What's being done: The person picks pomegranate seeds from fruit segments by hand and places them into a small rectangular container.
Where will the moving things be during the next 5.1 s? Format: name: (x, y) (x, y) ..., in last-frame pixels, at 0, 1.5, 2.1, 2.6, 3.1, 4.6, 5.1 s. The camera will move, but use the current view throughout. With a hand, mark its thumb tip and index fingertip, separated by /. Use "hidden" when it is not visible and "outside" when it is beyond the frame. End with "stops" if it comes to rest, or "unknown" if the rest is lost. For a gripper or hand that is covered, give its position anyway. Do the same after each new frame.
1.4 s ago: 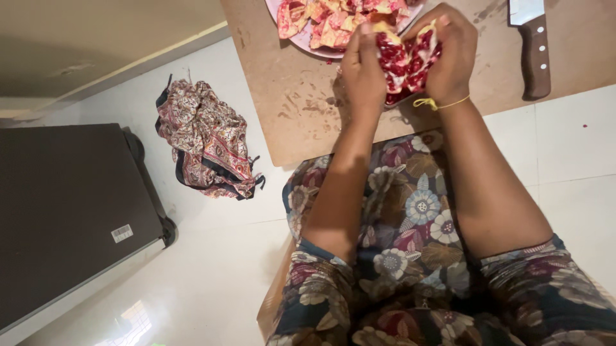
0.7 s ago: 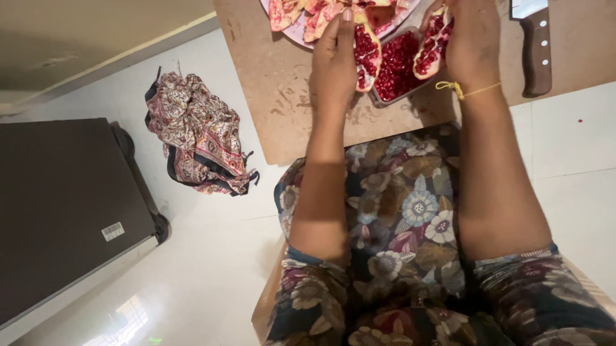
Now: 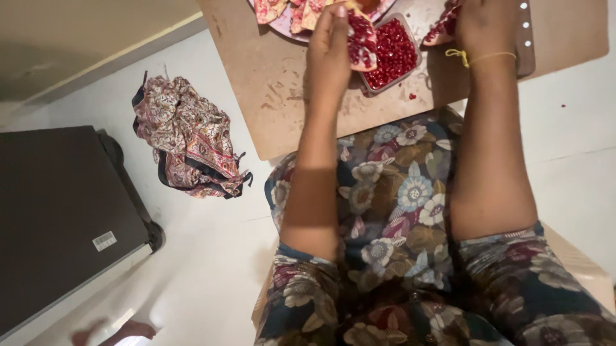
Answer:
small rectangular container of pomegranate seeds: (390, 54) (388, 53) (407, 50) (408, 109) (398, 93) (385, 73) (385, 73)
oval pomegranate segment: (444, 27) (468, 23) (468, 23) (468, 23) (468, 23) (453, 12) (464, 33)
pomegranate segment with pale pith: (360, 42) hidden hidden (319, 117) stops
left hand: (345, 20)/(349, 11) (346, 67)/(338, 64) (366, 70)/(365, 68) (370, 57)/(368, 52) (366, 48)/(372, 36) (364, 47)/(367, 39) (409, 104)/(412, 74)
right hand: (481, 0)/(479, 3) (396, 93)/(395, 76) (427, 87)/(419, 81) (424, 154)/(415, 135) (409, 111)/(414, 94) (434, 15)/(435, 10) unknown

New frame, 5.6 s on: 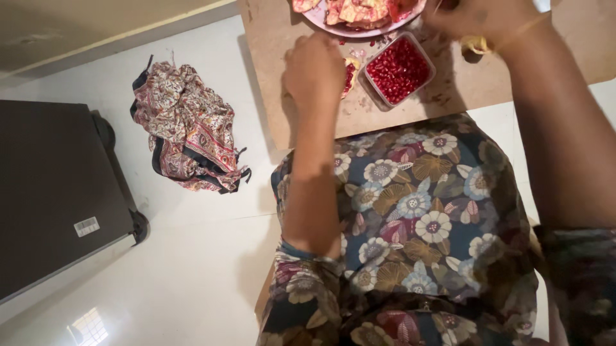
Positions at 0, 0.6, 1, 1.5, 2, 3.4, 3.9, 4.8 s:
pomegranate segment with pale pith: (348, 77) (348, 77) (348, 77) (348, 77) hidden (359, 41) outside outside
left hand: (335, 46)/(334, 47) (346, 28)/(347, 15) (338, 38)/(342, 33) (356, 39)/(349, 32) (377, 31)/(379, 19) (355, 79)/(337, 46) (381, 40)/(374, 11) (377, 15)/(379, 17)
right hand: (424, 26)/(423, 22) (384, 31)/(389, 28) (382, 30)/(382, 29) unknown

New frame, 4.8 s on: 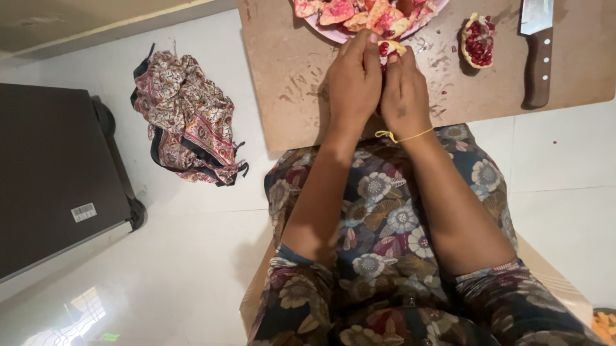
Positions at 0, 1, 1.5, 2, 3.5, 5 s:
pomegranate segment with pale pith: (388, 53) (383, 61) (370, 49) (397, 75) (413, 70) (394, 76)
small pomegranate segment: hidden hidden hidden hidden (372, 67) (321, 70)
left hand: (373, 38)/(375, 38) (366, 39)/(366, 29) (350, 32)/(357, 25) (359, 57)/(376, 51) (379, 76)/(372, 60) (370, 67)/(370, 45)
right hand: (395, 54)/(388, 52) (397, 59)/(381, 56) (414, 77)/(392, 59) (390, 98)/(393, 57) (400, 86)/(400, 75) (409, 82)/(393, 58)

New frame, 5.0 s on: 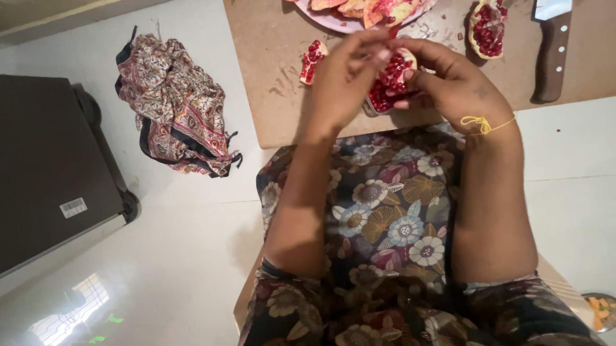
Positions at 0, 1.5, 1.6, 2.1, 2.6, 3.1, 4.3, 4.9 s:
pomegranate segment with pale pith: (397, 69) (388, 74) (386, 74) (383, 68) (383, 70) (385, 74) (387, 71) (379, 66)
left hand: (370, 59)/(370, 34) (378, 61)/(383, 67) (379, 64)/(382, 67) (385, 67)/(381, 66) (385, 61)/(382, 63) (382, 62)/(383, 66) (377, 56)/(377, 58) (368, 50)/(372, 53)
right hand: (412, 76)/(396, 49) (408, 62)/(390, 60) (406, 61)/(389, 61) (400, 56)/(388, 54) (390, 60)/(386, 59) (393, 68)/(387, 61) (401, 60)/(392, 51) (387, 75)/(385, 47)

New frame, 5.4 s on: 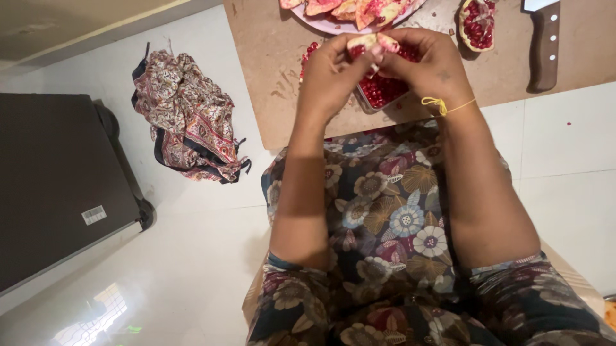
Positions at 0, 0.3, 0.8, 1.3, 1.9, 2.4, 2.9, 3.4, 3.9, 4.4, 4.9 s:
pomegranate segment with pale pith: (372, 50) (366, 52) (370, 55) (367, 57) (362, 54) (361, 53) (361, 53) (357, 53) stops
left hand: (371, 52)/(372, 48) (367, 62)/(368, 46) (381, 68)/(378, 45) (384, 72)/(373, 50) (377, 65)/(369, 49) (377, 64)/(370, 47) (374, 65)/(367, 48) (363, 58)/(364, 44) (356, 60)/(362, 42) stops
right hand: (378, 62)/(378, 42) (391, 58)/(378, 57) (400, 52)/(379, 54) (391, 42)/(380, 57) (391, 52)/(385, 54) (388, 53)/(382, 52) (390, 55)/(383, 49) (385, 67)/(381, 49) (385, 58)/(379, 46) (384, 58)/(379, 51) (382, 62)/(381, 53)

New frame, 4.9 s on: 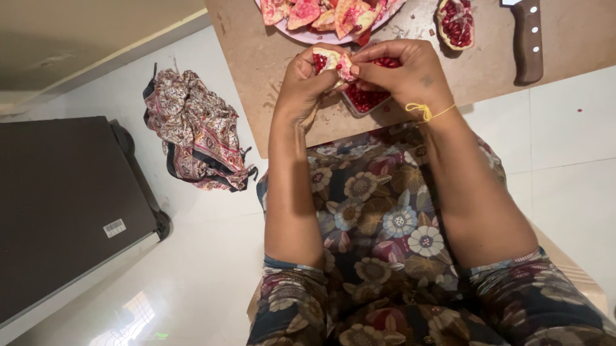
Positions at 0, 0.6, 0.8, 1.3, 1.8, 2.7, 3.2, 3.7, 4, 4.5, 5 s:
pomegranate segment with pale pith: (333, 63) (334, 62) (338, 61) (334, 63) (328, 56) (341, 64) (339, 64) (335, 60) (339, 66) (313, 46) (319, 43)
left hand: (339, 70)/(342, 53) (340, 67)/(344, 51) (343, 72)/(343, 49) (346, 74)/(342, 54) (338, 65)/(337, 44) (352, 64)/(354, 59) (354, 60)/(356, 58) (345, 52)/(348, 51) (354, 58)/(357, 59) (317, 31)/(324, 38) (323, 28)/(330, 29)
right hand: (358, 68)/(356, 60) (362, 72)/(357, 61) (368, 58)/(357, 56) (374, 66)/(357, 51) (377, 53)/(370, 49) (361, 64)/(364, 53) (356, 61)/(360, 53) (383, 60)/(370, 55) (362, 59)/(363, 51) (369, 86)/(360, 68) (371, 82)/(365, 67)

